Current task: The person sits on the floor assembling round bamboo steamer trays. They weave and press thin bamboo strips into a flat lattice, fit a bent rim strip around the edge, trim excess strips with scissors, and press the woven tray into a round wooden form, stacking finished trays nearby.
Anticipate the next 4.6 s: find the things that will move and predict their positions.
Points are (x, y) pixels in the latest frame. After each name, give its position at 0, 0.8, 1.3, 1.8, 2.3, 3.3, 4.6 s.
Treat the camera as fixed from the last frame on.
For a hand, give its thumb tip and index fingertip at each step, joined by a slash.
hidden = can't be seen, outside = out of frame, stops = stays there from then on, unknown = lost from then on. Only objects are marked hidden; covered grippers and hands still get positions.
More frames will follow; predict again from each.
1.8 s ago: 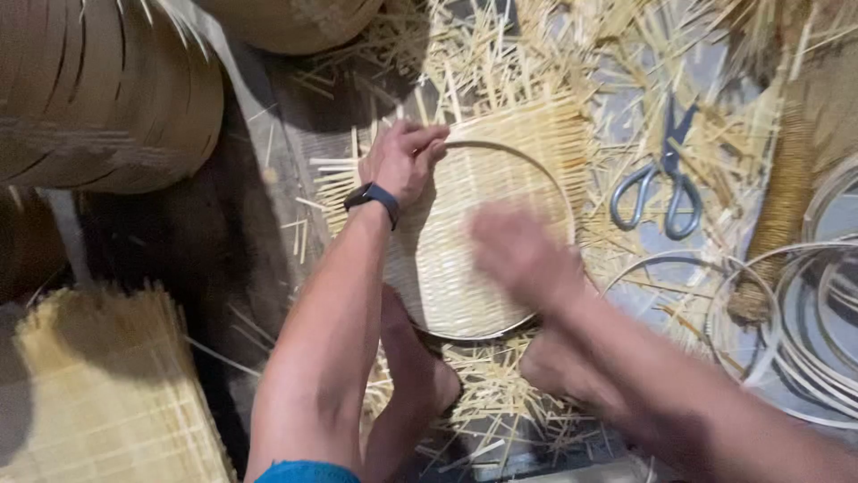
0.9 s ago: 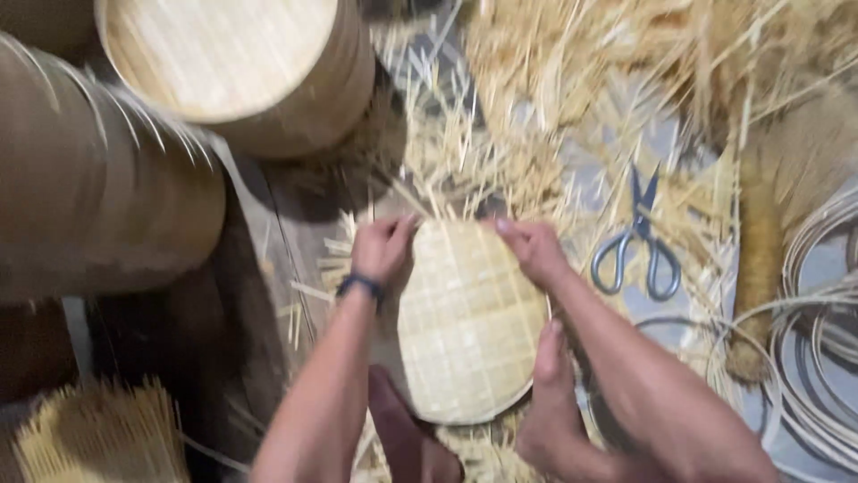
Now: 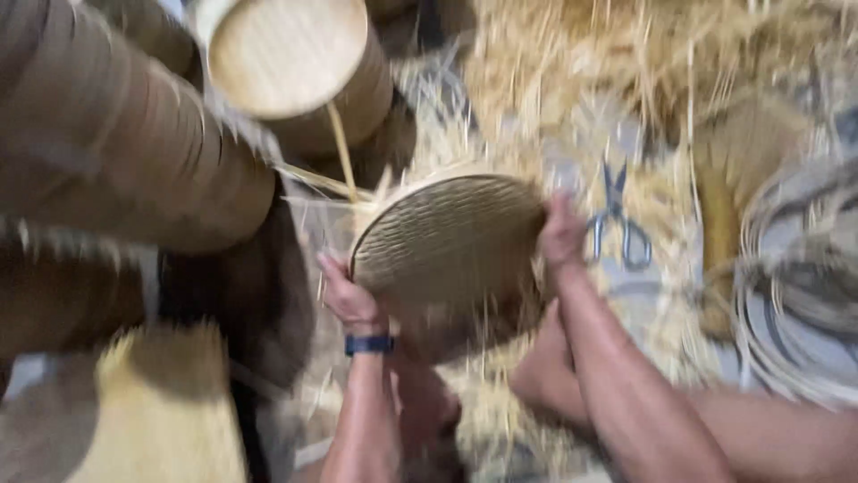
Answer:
round woven bamboo tray: (449, 248) (460, 291) (459, 302) (456, 308) (458, 294) (459, 294) (456, 302)
round wooden form with handles: (453, 255) (460, 298) (459, 308) (455, 309) (458, 299) stops
metal scissors: (614, 215) (614, 215) (614, 215) (614, 215) (613, 218) (544, 250) (525, 235)
left hand: (317, 261)/(352, 270) (484, 344)/(466, 295) (485, 337)/(473, 308) (449, 244)/(422, 236) (466, 254)/(409, 242) (497, 304)/(457, 259) (502, 308)/(480, 292)
right hand: (569, 191)/(553, 195) (481, 258)/(495, 221) (464, 290)/(449, 269) (666, 285)/(674, 267) (586, 251)/(641, 243) (559, 266)/(569, 246) (563, 243)/(558, 232)

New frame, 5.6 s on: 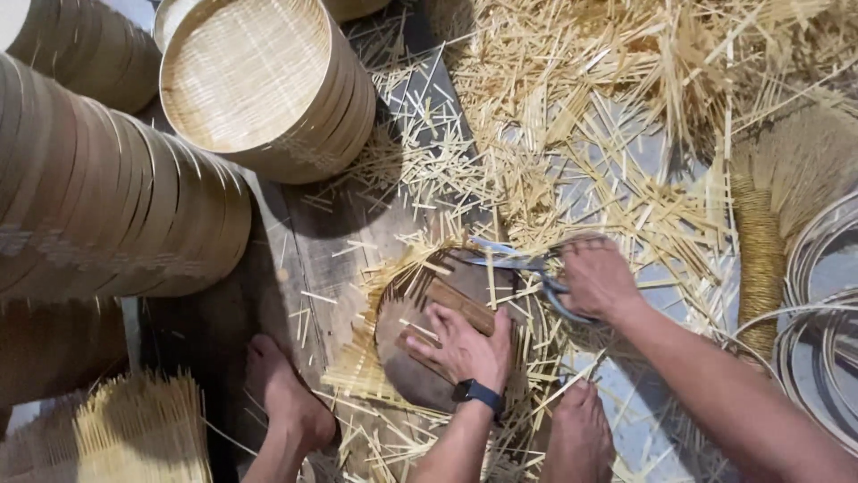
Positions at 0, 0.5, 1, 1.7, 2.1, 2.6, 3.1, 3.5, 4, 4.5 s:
round woven bamboo tray: (442, 329) (448, 331) (451, 323) (464, 325) (464, 318) (462, 333) (457, 336) (473, 338) (494, 336) (493, 330)
round wooden form with handles: (449, 330) (456, 336) (452, 330) (452, 332) (450, 323) (446, 333) (442, 336) (470, 337) (491, 331) (485, 329)
metal scissors: (539, 266) (532, 272) (550, 270) (550, 268) (528, 253) (546, 267) (571, 233) (620, 225) stops
left hand: (500, 311)/(430, 304) (510, 354)/(446, 306) (494, 369)/(461, 307) (486, 390)/(490, 315) (478, 306)/(457, 283) (491, 319)/(470, 292) (500, 339)/(479, 299) (412, 260)/(408, 264) (480, 248)/(468, 250) (414, 307)/(410, 303)
right hand: (554, 283)/(575, 259) (570, 280)/(574, 264) (579, 284)/(581, 265) (581, 267)/(580, 260) (558, 269)/(567, 243) (584, 281)/(588, 267) (575, 260)/(593, 252) (566, 282)/(574, 270) (547, 294)/(560, 297) (572, 317)/(573, 312)

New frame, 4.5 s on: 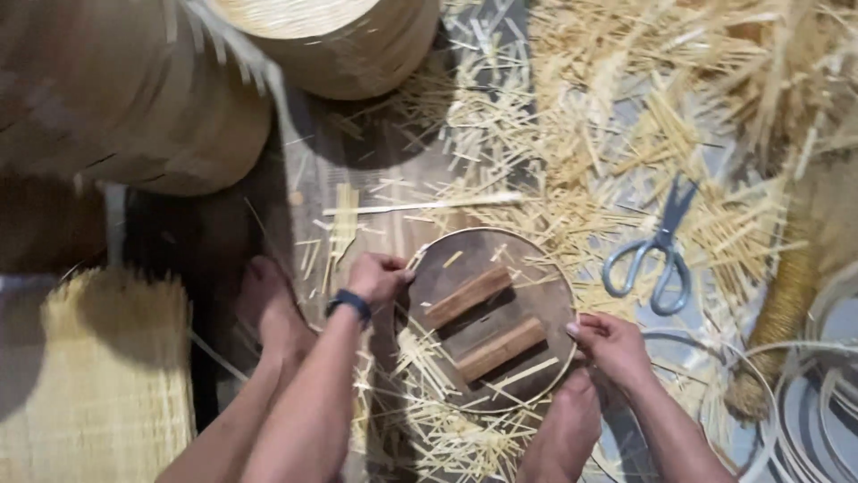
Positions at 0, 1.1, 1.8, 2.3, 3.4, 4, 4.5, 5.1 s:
round woven bamboo tray: (488, 319) (485, 290) (536, 282) (370, 243) (495, 235) outside outside outside
round wooden form with handles: (488, 319) (499, 272) (523, 278) (519, 314) (491, 297) (491, 297) (491, 297) (509, 281)
left hand: (412, 275)/(409, 269) (404, 285)/(392, 284) (512, 317)/(494, 263) (245, 205)/(275, 207) (398, 303)/(436, 294) (322, 37)/(336, 22) (271, 222)/(264, 161) (425, 282)/(438, 281)
right hand: (572, 328)/(572, 322) (547, 287)/(557, 270) (510, 297)/(506, 273) (552, 357)/(538, 341) (542, 365)/(537, 366) (546, 376)/(546, 371) (569, 366)/(570, 366) (591, 360)/(592, 360)

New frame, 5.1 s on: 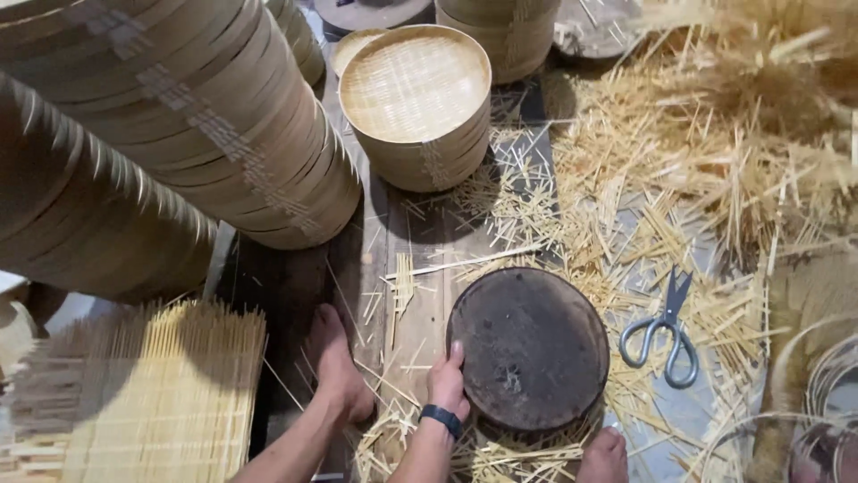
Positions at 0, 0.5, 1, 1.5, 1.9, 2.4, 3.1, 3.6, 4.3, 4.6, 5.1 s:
round wooden form with handles: (528, 347) (500, 337) (500, 337) (500, 337) (500, 337) (500, 337) (500, 337) hidden hidden hidden hidden
square woven bamboo mat: (141, 400) (141, 400) (172, 364) (116, 438) (131, 438) (139, 425) (262, 382) (483, 339) stops
thin bamboo rim hoop: (824, 396) (734, 385) (734, 385) (734, 385) (734, 385) (734, 385) (734, 385) (734, 385) (734, 385) (734, 385) outside
left hand: (457, 341)/(466, 344) (337, 319)/(362, 320) (333, 313)/(345, 324) (317, 317)/(343, 319) (288, 335)/(336, 320) (250, 410)/(210, 415) (354, 401)/(330, 358) (478, 410)/(478, 401) (450, 384)/(474, 349) (482, 400)/(503, 369) (486, 422)/(498, 358)
right hand: (607, 435)/(608, 438) (596, 435)/(590, 426) (537, 411)/(536, 421) (550, 403)/(541, 397) (556, 393)/(547, 386) (568, 395)/(560, 389) (574, 377)/(561, 374) (570, 344)/(567, 337) (577, 348)/(572, 339) (641, 376)/(654, 365) outside/(823, 468)

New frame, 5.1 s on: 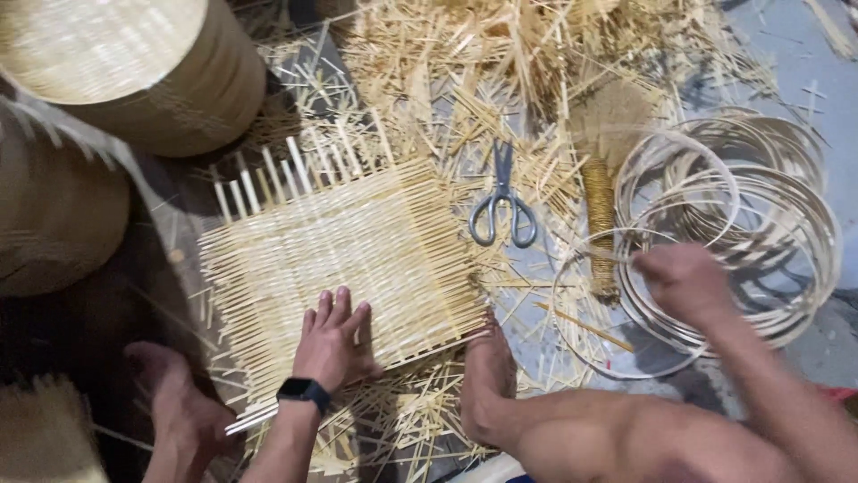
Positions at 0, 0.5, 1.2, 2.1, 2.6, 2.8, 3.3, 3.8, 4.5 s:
square woven bamboo mat: (342, 275) (334, 270) (334, 270) (334, 270) (334, 270) (334, 270) (340, 248) (348, 251) (369, 249)
thin bamboo rim hoop: (664, 195) (381, 206) (340, 268) (352, 279) (345, 271) (344, 280) (354, 263) (353, 261) (366, 254)
left hand: (373, 353)/(364, 291) (238, 240)/(282, 231) (233, 290)/(250, 288) (273, 317)/(264, 314) (277, 310)/(268, 308) (273, 322)/(262, 318) (310, 219)/(297, 205) (319, 211)/(318, 210) (320, 189)/(316, 202)
right hand: (649, 265)/(637, 259) (493, 94)/(472, 82) (421, 214)/(426, 202) (422, 239)/(428, 233) (421, 235)/(428, 230) (419, 232)/(427, 226) (363, 356)/(348, 290) (351, 242)/(349, 236) (387, 187)/(398, 202)

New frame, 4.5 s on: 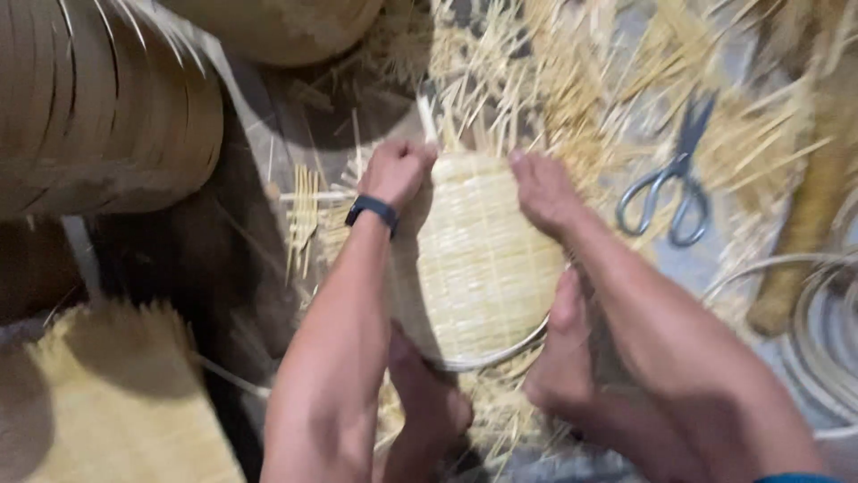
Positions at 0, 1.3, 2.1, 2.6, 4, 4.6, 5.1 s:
round wooden form with handles: hidden hidden (461, 296) (457, 288) (446, 276) (465, 301) (464, 299)
metal scissors: (677, 172) (677, 172) (677, 172) (677, 172) (576, 241) (559, 255) (574, 244)
square woven bamboo mat: (480, 255) (465, 269) (459, 303) (453, 288) (450, 285) (473, 314) (470, 310)
thin bamboo rim hoop: (476, 262) (465, 262) (461, 296) (457, 288) (446, 276) (465, 301) (464, 299)
left hand: (434, 161)/(424, 171) (361, 241)/(371, 261) (472, 332)/(454, 299) (505, 343)/(486, 313) (427, 221)/(406, 203) (501, 319)/(481, 255) (482, 337)/(496, 272)
right hand: (514, 169)/(521, 187) (554, 215)/(566, 234) (480, 268)/(481, 215) (454, 273)/(425, 244) (578, 276)/(602, 242) (566, 270)/(601, 251) (592, 264)/(607, 246)

